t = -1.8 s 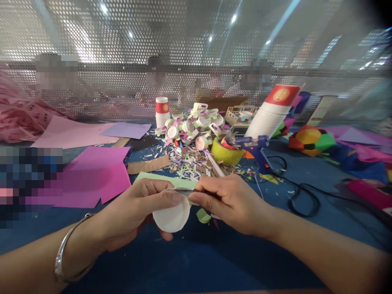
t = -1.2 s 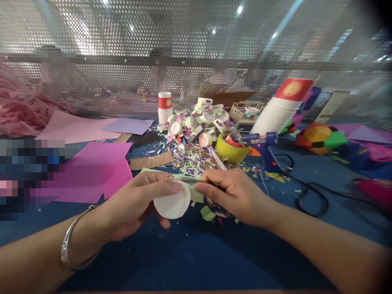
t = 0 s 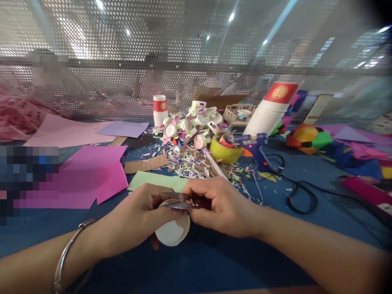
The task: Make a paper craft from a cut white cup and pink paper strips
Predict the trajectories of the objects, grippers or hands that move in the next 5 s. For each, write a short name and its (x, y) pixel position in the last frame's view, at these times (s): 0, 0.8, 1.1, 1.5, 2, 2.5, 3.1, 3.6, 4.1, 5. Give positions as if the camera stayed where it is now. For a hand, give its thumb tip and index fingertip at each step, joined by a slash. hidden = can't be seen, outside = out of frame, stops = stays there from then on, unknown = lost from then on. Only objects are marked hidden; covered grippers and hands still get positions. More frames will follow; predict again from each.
white paper cup base: (173, 225) (162, 247) (160, 221) (168, 197) (167, 200) (168, 206) stops
small metal scissors: (189, 204) (190, 221) (208, 171) (194, 171) (188, 184) (189, 187) (189, 186) (190, 190) stops
left hand: (189, 210)/(187, 225) (181, 217)/(180, 233) (181, 195)/(179, 216) (178, 185)/(177, 192) (178, 188)/(171, 193) (179, 189)/(172, 196) (179, 191)/(168, 198) (178, 194)/(169, 200) (178, 193)/(170, 200) (179, 192)/(173, 200)
right hand: (188, 215)/(189, 212) (195, 240)/(201, 232) (195, 177)/(204, 186) (188, 181)/(190, 176) (185, 191)/(192, 199) (187, 194)/(194, 200) (186, 193)/(195, 201) (188, 196)/(198, 207) (188, 195)/(199, 205) (188, 195)/(204, 210)

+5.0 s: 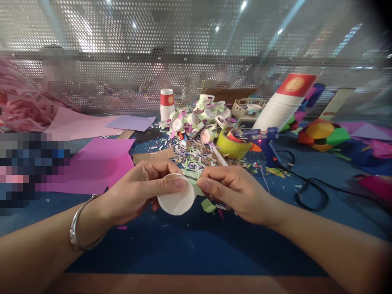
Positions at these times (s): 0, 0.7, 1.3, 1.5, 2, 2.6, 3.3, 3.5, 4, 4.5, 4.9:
white paper cup base: (176, 194) (177, 192) (180, 192) (179, 189) (179, 191) (179, 194) (188, 183) (188, 183) (191, 185) (188, 183) (175, 162)
small metal scissors: (197, 180) (198, 180) (196, 177) (197, 177) (197, 178) (203, 165) (213, 168) (213, 168) (213, 170) (210, 170) (201, 172)
left hand: (188, 180)/(182, 188) (187, 184)/(178, 188) (192, 182)/(183, 190) (189, 183)/(183, 187) (189, 185)/(182, 189) (194, 182)/(188, 191) (199, 210)/(190, 178) (198, 204)/(187, 177) (196, 198)/(187, 182) (196, 199)/(183, 175) (183, 173)/(172, 161)
right hand: (197, 183)/(212, 199) (198, 185)/(208, 198) (194, 182)/(206, 193) (193, 185)/(206, 194) (194, 186)/(204, 195) (195, 175)/(205, 182) (196, 175)/(204, 174) (196, 175)/(204, 174) (196, 177)/(201, 174) (194, 181)/(200, 175) (195, 182)/(196, 177)

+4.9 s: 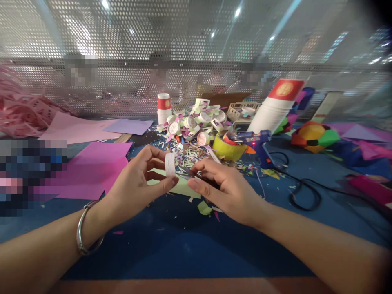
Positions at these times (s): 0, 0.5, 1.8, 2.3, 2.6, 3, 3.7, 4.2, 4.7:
white paper cup base: (170, 165) (171, 164) (168, 165) (168, 166) (169, 166) (172, 169) (171, 169) (170, 166) (170, 175)
left hand: (178, 176)/(168, 164) (176, 178)/(173, 161) (168, 179)/(169, 170) (172, 178)/(170, 156) (173, 179)/(171, 156) (174, 182)/(178, 160) (164, 178)/(180, 164) (161, 172)/(179, 164) (175, 187)/(176, 165)
right hand: (190, 185)/(191, 180) (188, 185)/(194, 190) (189, 186)/(194, 194) (188, 188)/(195, 193) (191, 182)/(198, 189) stops

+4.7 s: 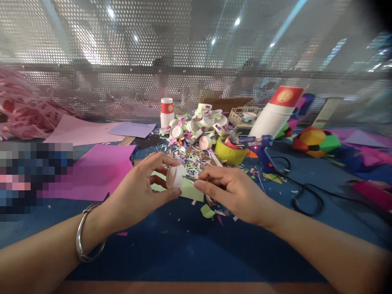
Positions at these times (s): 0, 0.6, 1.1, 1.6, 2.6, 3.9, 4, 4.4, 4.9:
white paper cup base: (175, 177) (179, 179) (189, 206) (187, 206) (182, 186) (182, 198) stops
small metal scissors: (201, 180) (209, 171) (204, 186) (206, 182) (198, 182) (198, 187) stops
left hand: (180, 189)/(181, 168) (185, 181)/(187, 179) (202, 208)/(195, 221) (195, 204)/(195, 206) (189, 188)/(184, 193) (190, 199)/(183, 207) (191, 197)/(184, 206) (193, 200)/(187, 208) (193, 197)/(189, 203)
right hand: (195, 183)/(201, 193) (200, 178)/(206, 178) (190, 189)/(199, 193) (191, 193)/(199, 195) (197, 189)/(199, 189) (195, 193)/(203, 202) stops

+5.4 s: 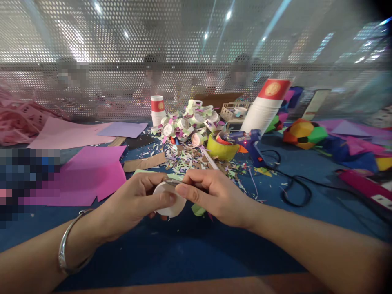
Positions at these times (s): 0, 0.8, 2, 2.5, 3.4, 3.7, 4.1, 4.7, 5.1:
white paper cup base: (170, 199) (171, 198) (173, 194) (173, 196) (177, 187) (179, 182) (177, 181) (175, 183) (175, 187)
small metal scissors: (185, 183) (189, 177) (190, 179) (190, 180) (198, 173) (199, 170) (198, 171) stops
left hand: (180, 195)/(176, 202) (184, 196)/(178, 202) (176, 179)/(165, 196) (173, 183)/(167, 197) (177, 185)/(179, 188) (176, 185)/(178, 183) (172, 177)/(173, 181) (169, 171)/(177, 177) (171, 181)/(176, 188)
right hand: (176, 194)/(191, 200) (178, 184)/(199, 196) (177, 191)/(187, 191) (177, 191)/(188, 193) (182, 179)/(189, 182) (185, 176)/(190, 177) (184, 176)/(190, 179) (184, 175)/(191, 181) (179, 178)/(185, 183)

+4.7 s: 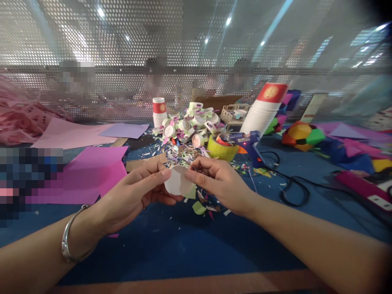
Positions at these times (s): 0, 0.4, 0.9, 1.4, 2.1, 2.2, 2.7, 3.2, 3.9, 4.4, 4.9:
white paper cup base: (178, 180) (177, 185) (175, 188) (174, 182) (176, 189) (176, 190) (160, 167) (172, 186) (168, 192) (170, 212) (170, 210)
small metal scissors: (199, 171) (197, 170) (196, 172) (201, 169) (199, 177) (199, 177) (195, 183) (199, 175) (196, 178) stops
light green paper sheet: (189, 190) (189, 190) (189, 190) (189, 190) (189, 190) (189, 190) (189, 190) (189, 190) (171, 183) stops
left hand: (172, 169)/(179, 176) (173, 179)/(178, 185) (174, 184)/(172, 190) (177, 190)/(159, 195) (182, 201)/(181, 194) (182, 201)/(177, 191) (161, 163)/(159, 161) (168, 179)/(168, 168) (166, 180)/(166, 169) (165, 191)/(166, 179) (180, 240)/(177, 199)
right hand: (186, 173)/(192, 179) (181, 176)/(187, 181) (182, 176)/(188, 180) (185, 174)/(191, 175) (183, 184)/(192, 184) (183, 184)/(193, 184) (189, 195)/(193, 194) (186, 181)/(196, 183) (188, 183)/(194, 185) (189, 185)/(188, 184) (188, 184)/(184, 179)

